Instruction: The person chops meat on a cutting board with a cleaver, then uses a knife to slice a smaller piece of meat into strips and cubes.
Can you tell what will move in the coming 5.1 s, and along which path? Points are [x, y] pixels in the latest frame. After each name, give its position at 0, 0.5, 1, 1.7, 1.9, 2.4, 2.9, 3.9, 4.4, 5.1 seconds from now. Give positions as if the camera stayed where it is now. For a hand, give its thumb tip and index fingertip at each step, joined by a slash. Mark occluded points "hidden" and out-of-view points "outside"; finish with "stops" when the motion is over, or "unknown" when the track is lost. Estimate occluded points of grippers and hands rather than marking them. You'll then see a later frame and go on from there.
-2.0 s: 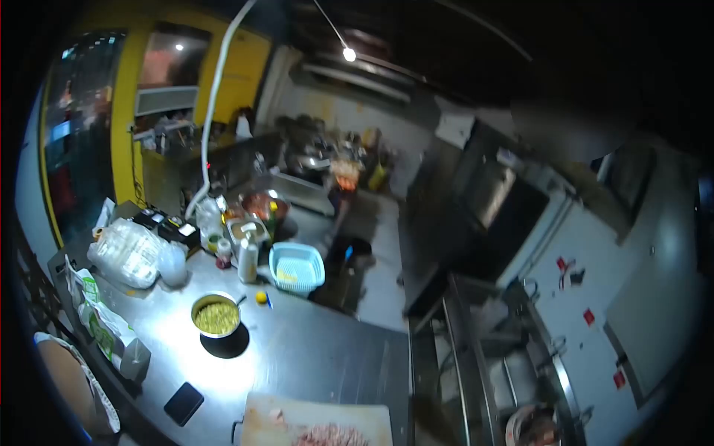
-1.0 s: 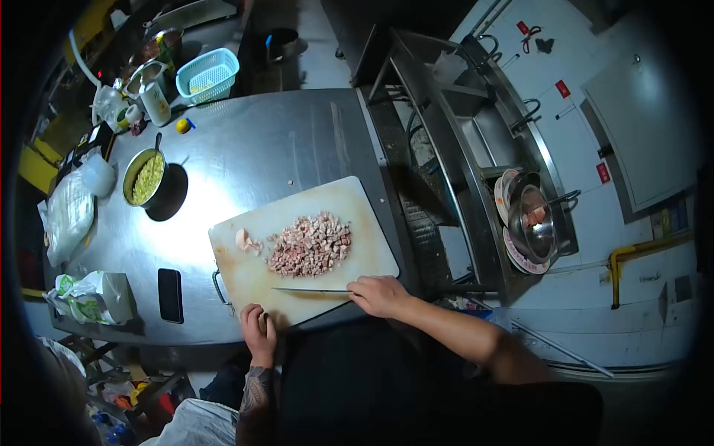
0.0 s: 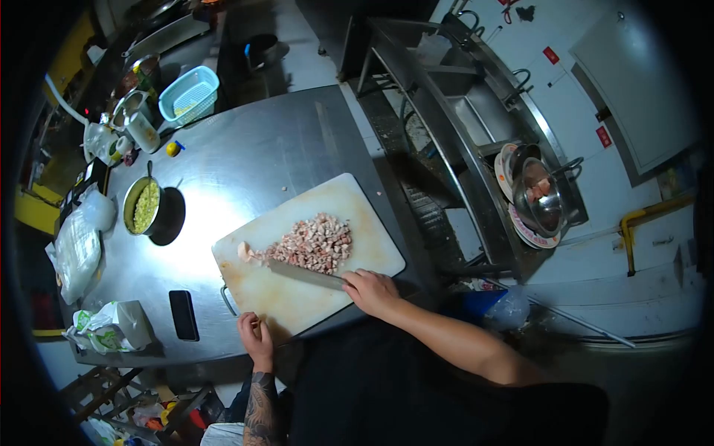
cleaver with wooden handle: [319, 279] [355, 277] [350, 280] [329, 263] [331, 265] [346, 255] [356, 235] [331, 249] [335, 244] [332, 276]
left hand: [261, 323]/[256, 316] [263, 295]/[256, 284] [271, 319]/[266, 311] [261, 310]/[255, 301] [261, 307]/[255, 297] [263, 316]/[258, 308] [268, 308]/[264, 299] [264, 316]/[259, 307] [254, 311]/[248, 303] [272, 310]/[269, 304]
right hand: [346, 290]/[346, 282] [383, 272]/[379, 266] [376, 265]/[372, 261] [354, 260]/[348, 252] [350, 259]/[346, 252] [371, 253]/[370, 246] [382, 221]/[379, 217] [354, 238]/[350, 233] [362, 241]/[361, 235] [377, 276]/[375, 266]

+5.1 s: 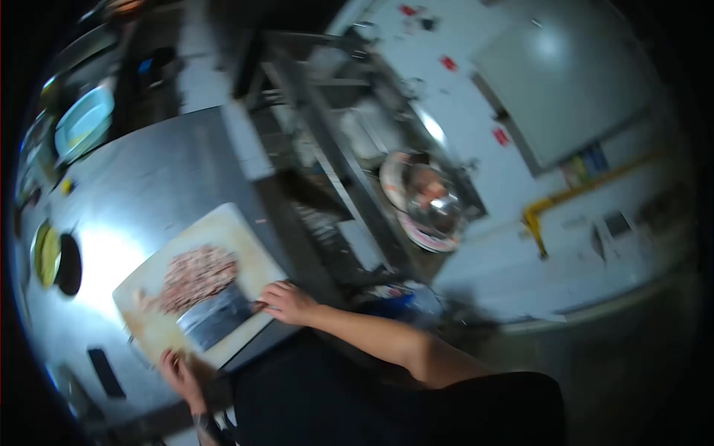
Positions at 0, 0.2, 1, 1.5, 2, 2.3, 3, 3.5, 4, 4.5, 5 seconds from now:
cleaver with wooden handle: [225, 314] [227, 314] [227, 314] [227, 314] [227, 314] [227, 314] [227, 314] [228, 314] [244, 321] [221, 337] [208, 351]
piece of raw pork: hidden hidden hidden hidden hidden [407, 192] [255, 342] [180, 359] [184, 361] stops
steel mixing bowl with meat: [431, 200] [431, 200] [422, 202] [409, 188] stops
left hand: [179, 358]/[175, 353] [181, 364]/[174, 355] [196, 385]/[190, 379] [207, 395]/[199, 388] [214, 405]/[208, 399] [209, 405]/[202, 399] [265, 353]/[245, 330] [185, 358]/[171, 359] [195, 365]/[179, 367] [197, 364]/[183, 361] [193, 364]/[183, 358]
right hand: [267, 310]/[263, 301] [354, 258]/[357, 247] [408, 232]/[414, 229] [399, 214]/[404, 213] [390, 205]/[390, 202] [404, 186]/[403, 187] [250, 325]/[251, 330] [275, 303]/[261, 296] [290, 323]/[276, 314] [252, 353]/[245, 340] [242, 363]/[237, 353]

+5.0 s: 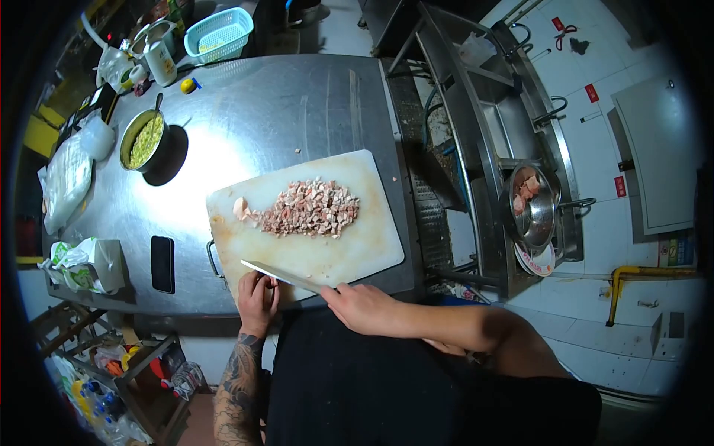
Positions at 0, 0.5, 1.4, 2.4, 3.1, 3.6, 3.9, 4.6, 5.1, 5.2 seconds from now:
cleaver with wooden handle: [296, 281] [293, 263] [298, 278] [285, 283] [277, 280] [290, 279] [280, 276] [285, 287] stops
piece of raw pork: [268, 283] [271, 276] [271, 277] [272, 271] [271, 272] [275, 264] stops
left hand: [274, 287]/[267, 278] [274, 288]/[267, 278] [364, 330]/[360, 338] [373, 340]/[364, 345] [378, 345]/[369, 353] [372, 357]/[374, 340] [364, 359]/[361, 339] [335, 379]/[340, 357] [271, 291]/[268, 274] [272, 291]/[269, 275]
right hand: [333, 305]/[334, 293] [333, 283]/[333, 271] [341, 302]/[341, 288] [333, 301]/[328, 290] [323, 298]/[317, 288] [328, 294]/[326, 286] [322, 291]/[317, 282] [330, 305]/[328, 296] stops

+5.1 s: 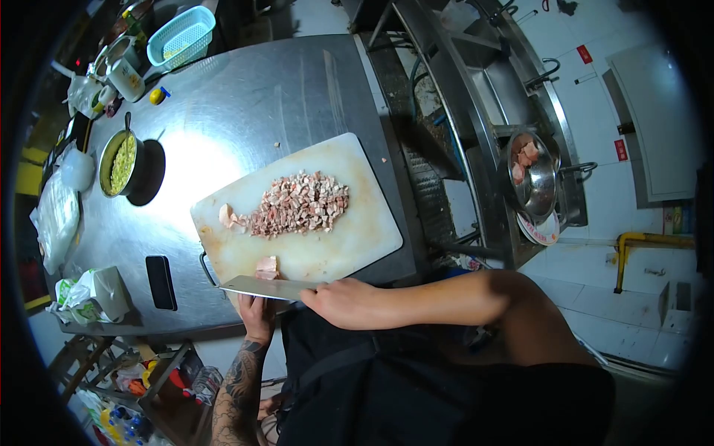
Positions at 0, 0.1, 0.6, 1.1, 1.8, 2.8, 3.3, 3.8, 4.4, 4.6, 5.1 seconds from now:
right hand: [324, 305]/[319, 298] [326, 306]/[322, 298] [328, 300]/[323, 293] [322, 293]/[319, 286] [332, 315]/[336, 306] [317, 306]/[322, 297] [318, 301]/[321, 293] [321, 317]/[327, 307] [313, 311]/[318, 303] [304, 305]/[309, 297] [315, 302]/[321, 294]

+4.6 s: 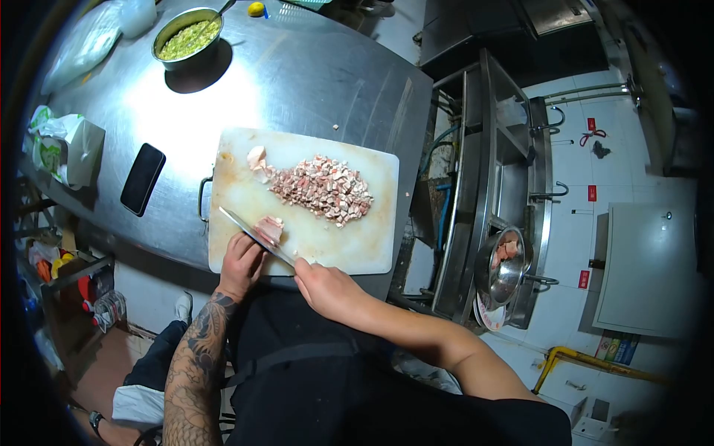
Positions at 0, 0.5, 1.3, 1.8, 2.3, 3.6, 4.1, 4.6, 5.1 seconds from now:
cleaver with wooden handle: [268, 244] [279, 252] [269, 250] [281, 257] [273, 251] [282, 261] [276, 251] [283, 262] [285, 265]
right hand: [301, 281]/[309, 276] [307, 284]/[316, 279] [303, 290]/[312, 285] [312, 291]/[320, 286] [304, 287]/[312, 280] [308, 293]/[318, 287] [304, 289]/[312, 284] [314, 300]/[323, 293] [319, 305]/[332, 300]

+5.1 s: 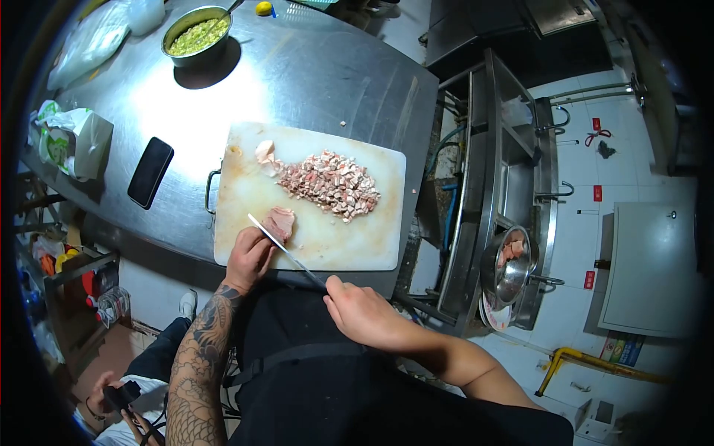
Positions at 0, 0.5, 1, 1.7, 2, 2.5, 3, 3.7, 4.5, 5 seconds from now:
cleaver with wooden handle: [292, 256] [269, 235] [283, 250] [280, 246] [278, 243] [291, 258] [276, 241] [317, 227] [349, 260] [345, 263]
left hand: [272, 248]/[270, 240] [276, 247]/[274, 239] [272, 250]/[269, 243] [270, 248]/[268, 240] [272, 249]/[270, 243] [273, 250]/[270, 242] [271, 249]/[270, 242] [271, 251]/[266, 243] [281, 239]/[299, 212] [271, 248]/[284, 230]
right hand: [326, 298]/[339, 293] [305, 278]/[315, 273] [311, 286]/[321, 280] [304, 279]/[313, 275] [305, 278]/[314, 272] [321, 296]/[333, 291] [301, 279]/[311, 274] [340, 272]/[351, 266] [368, 294]/[378, 291] [364, 298]/[375, 296]

